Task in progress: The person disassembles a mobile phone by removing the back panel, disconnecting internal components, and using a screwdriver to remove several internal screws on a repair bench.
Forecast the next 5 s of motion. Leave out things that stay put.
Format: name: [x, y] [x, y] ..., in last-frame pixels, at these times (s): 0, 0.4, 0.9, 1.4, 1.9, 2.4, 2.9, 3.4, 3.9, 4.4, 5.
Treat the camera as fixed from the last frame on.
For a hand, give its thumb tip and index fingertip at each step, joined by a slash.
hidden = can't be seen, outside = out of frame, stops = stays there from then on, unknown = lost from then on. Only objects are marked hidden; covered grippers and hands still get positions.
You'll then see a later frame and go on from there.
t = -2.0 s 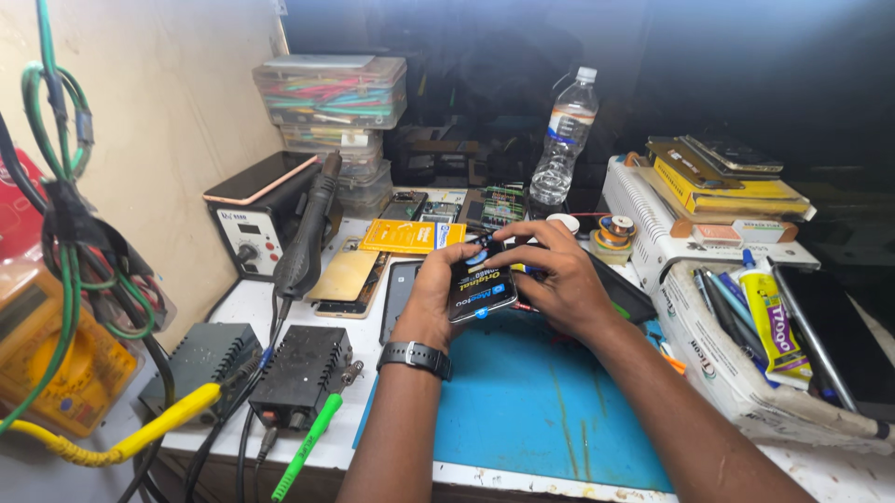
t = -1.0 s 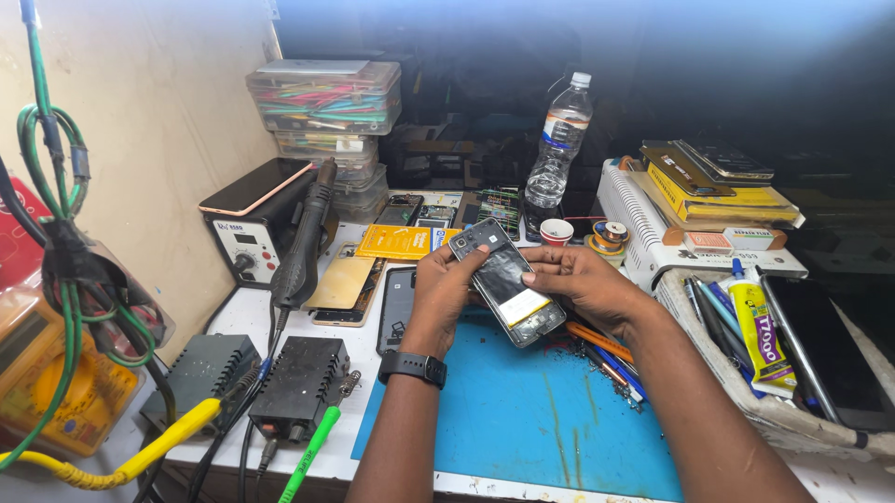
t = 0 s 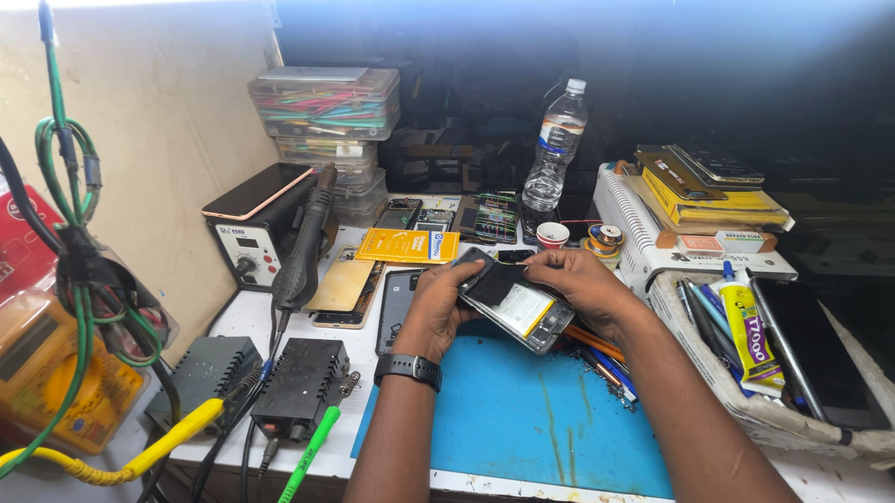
black smartphone with exposed battery: [512, 299] [509, 301] [506, 295] [506, 294] [512, 386] [515, 405] [508, 417] [485, 405] stops
red precision screwdriver: hidden hidden hidden hidden [492, 309] [492, 309] [492, 309] [486, 309] [466, 276] [407, 305] [444, 285]
left hand: [480, 261]/[486, 263] [480, 263]/[485, 264] [501, 280]/[484, 263] [502, 278]/[486, 265] [501, 385]/[473, 322] [502, 399]/[491, 350] [499, 405]/[488, 354] [498, 405]/[485, 358] [495, 401]/[481, 360] stops
right hand: [525, 271]/[518, 273] [531, 272]/[519, 276] [527, 288]/[521, 270] [522, 285]/[514, 273] [515, 354]/[499, 340] [517, 345]/[510, 337] [537, 315]/[534, 330] [507, 306]/[506, 290] [464, 283]/[471, 272] [405, 320]/[404, 308] [439, 296]/[447, 287]

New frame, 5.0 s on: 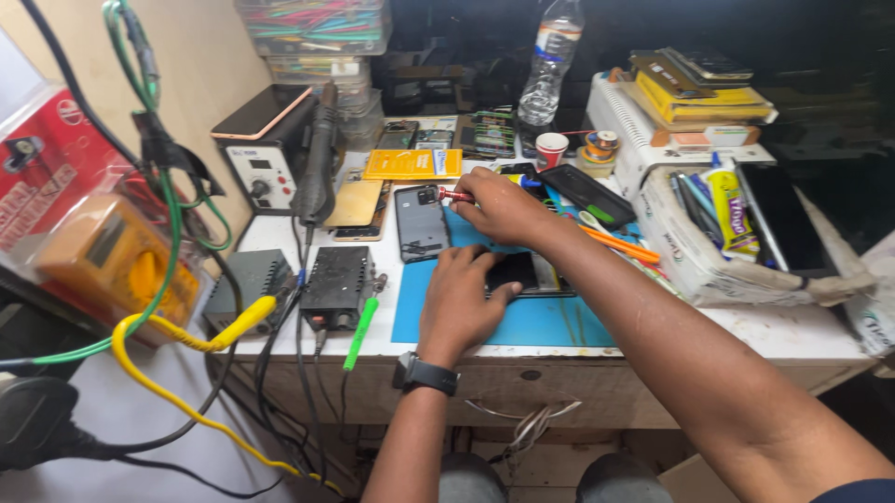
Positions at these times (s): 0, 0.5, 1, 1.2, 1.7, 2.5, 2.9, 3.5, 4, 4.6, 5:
red precision screwdriver: [461, 197] [415, 218] [446, 209] [505, 201] [590, 213] [584, 247] [591, 244] [593, 247] [580, 248] stops
left hand: [517, 289]/[500, 255] [508, 289]/[496, 271] [517, 289]/[498, 262] [519, 289]/[505, 259] [503, 279]/[503, 263] [515, 282]/[517, 260] [562, 292]/[557, 268] [594, 311]/[573, 272] stops
right hand: [457, 208]/[463, 201] [417, 229]/[414, 217] [443, 220]/[447, 207] [494, 210]/[501, 201] [581, 221]/[585, 219] [578, 262]/[579, 249] [580, 258]/[584, 249] [580, 261]/[585, 251] [578, 260]/[573, 246] stops

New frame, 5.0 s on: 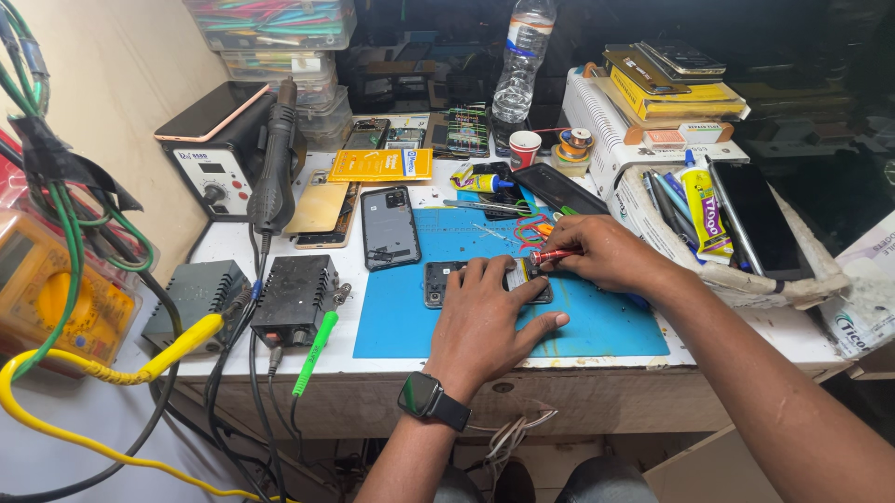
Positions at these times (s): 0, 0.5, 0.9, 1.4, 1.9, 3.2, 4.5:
red precision screwdriver: [554, 256] [556, 248] [553, 248] [582, 195] [566, 227] [556, 222] [508, 198]
right hand: [552, 270]/[544, 255] [553, 264]/[547, 249] [547, 264]/[547, 249] [576, 200]/[577, 193] [555, 233]/[587, 202] [555, 221]/[570, 195] [515, 207]/[507, 175]

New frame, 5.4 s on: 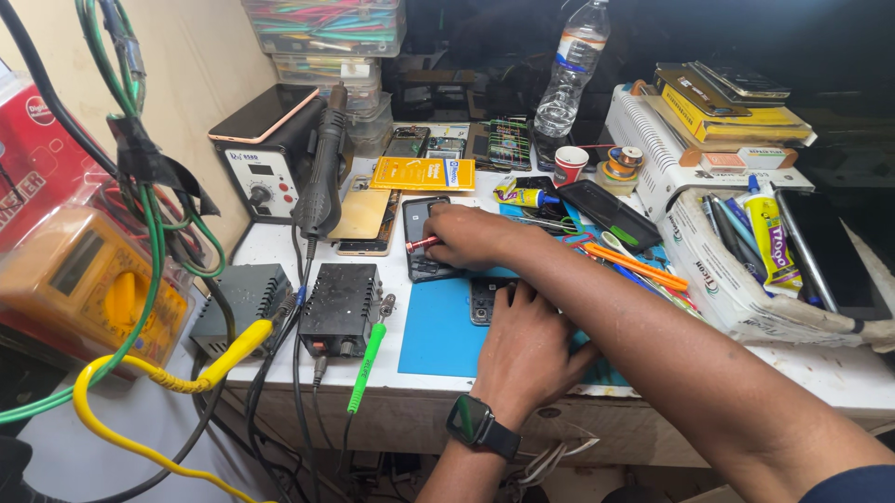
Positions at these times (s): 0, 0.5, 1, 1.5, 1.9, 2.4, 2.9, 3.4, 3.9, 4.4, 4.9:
red precision screwdriver: [428, 242] [610, 206] [625, 288] [611, 307] [607, 314] [609, 316] [680, 265] [657, 286] stops
left hand: [603, 344]/[585, 298] [619, 347]/[577, 291] [625, 353]/[592, 299] stops
right hand: [431, 255]/[437, 246] [601, 222]/[611, 215] [625, 304]/[629, 288] [618, 319]/[614, 309] [616, 325]/[610, 314] [615, 329]/[608, 315] [676, 264]/[690, 243] [645, 286]/[696, 260] [637, 291]/[687, 264] stops

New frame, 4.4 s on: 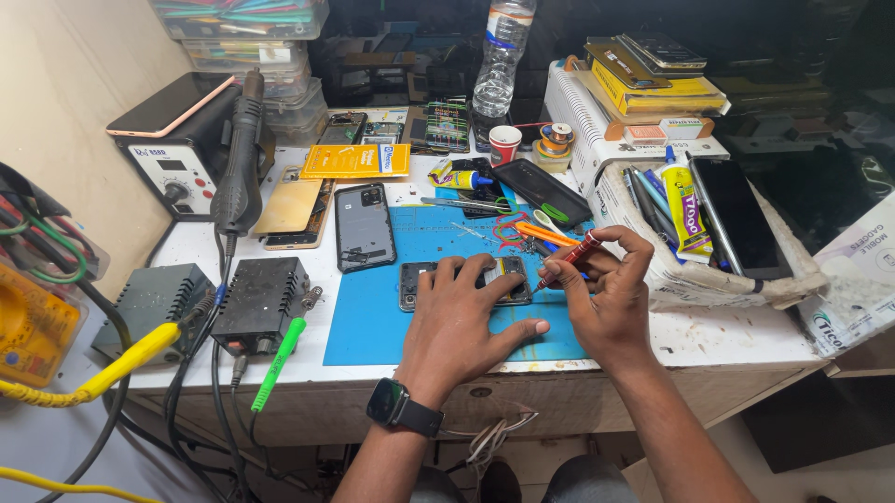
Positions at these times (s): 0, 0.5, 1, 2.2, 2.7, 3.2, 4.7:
red precision screwdriver: [571, 258] [570, 258] [570, 259] [551, 260] [542, 255] stops
right hand: [557, 265]/[598, 236] [558, 263]/[600, 233] [558, 262]/[600, 233] [541, 268]/[573, 234] [531, 275]/[553, 235] stops

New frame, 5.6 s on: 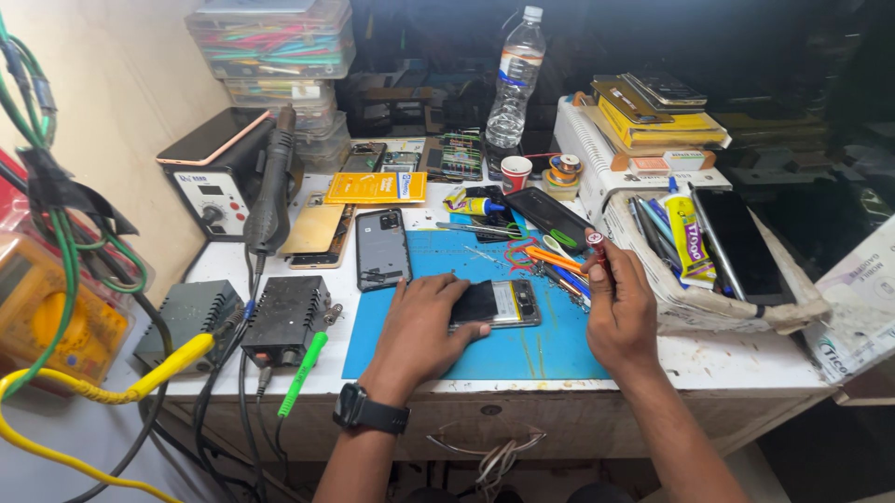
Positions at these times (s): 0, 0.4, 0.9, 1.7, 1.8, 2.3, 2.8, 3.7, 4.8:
red precision screwdriver: [596, 247] [535, 259] [453, 254] [502, 270] [508, 270] [514, 262] [552, 281] [549, 293] [564, 293]
left hand: [489, 330]/[467, 280] [470, 344]/[455, 295] [475, 344]/[469, 309] [490, 298]/[492, 287] [497, 302]/[497, 290] [494, 297]/[488, 293] [524, 325]/[520, 297] [529, 335]/[522, 313] [530, 337]/[520, 317]
right hand: [596, 265]/[592, 236] [525, 270]/[529, 253] [448, 272]/[460, 257] [505, 293]/[514, 308] [509, 295]/[518, 309] [503, 286]/[502, 297] [541, 309]/[550, 315] [536, 313]/[554, 323] [537, 310]/[537, 323]

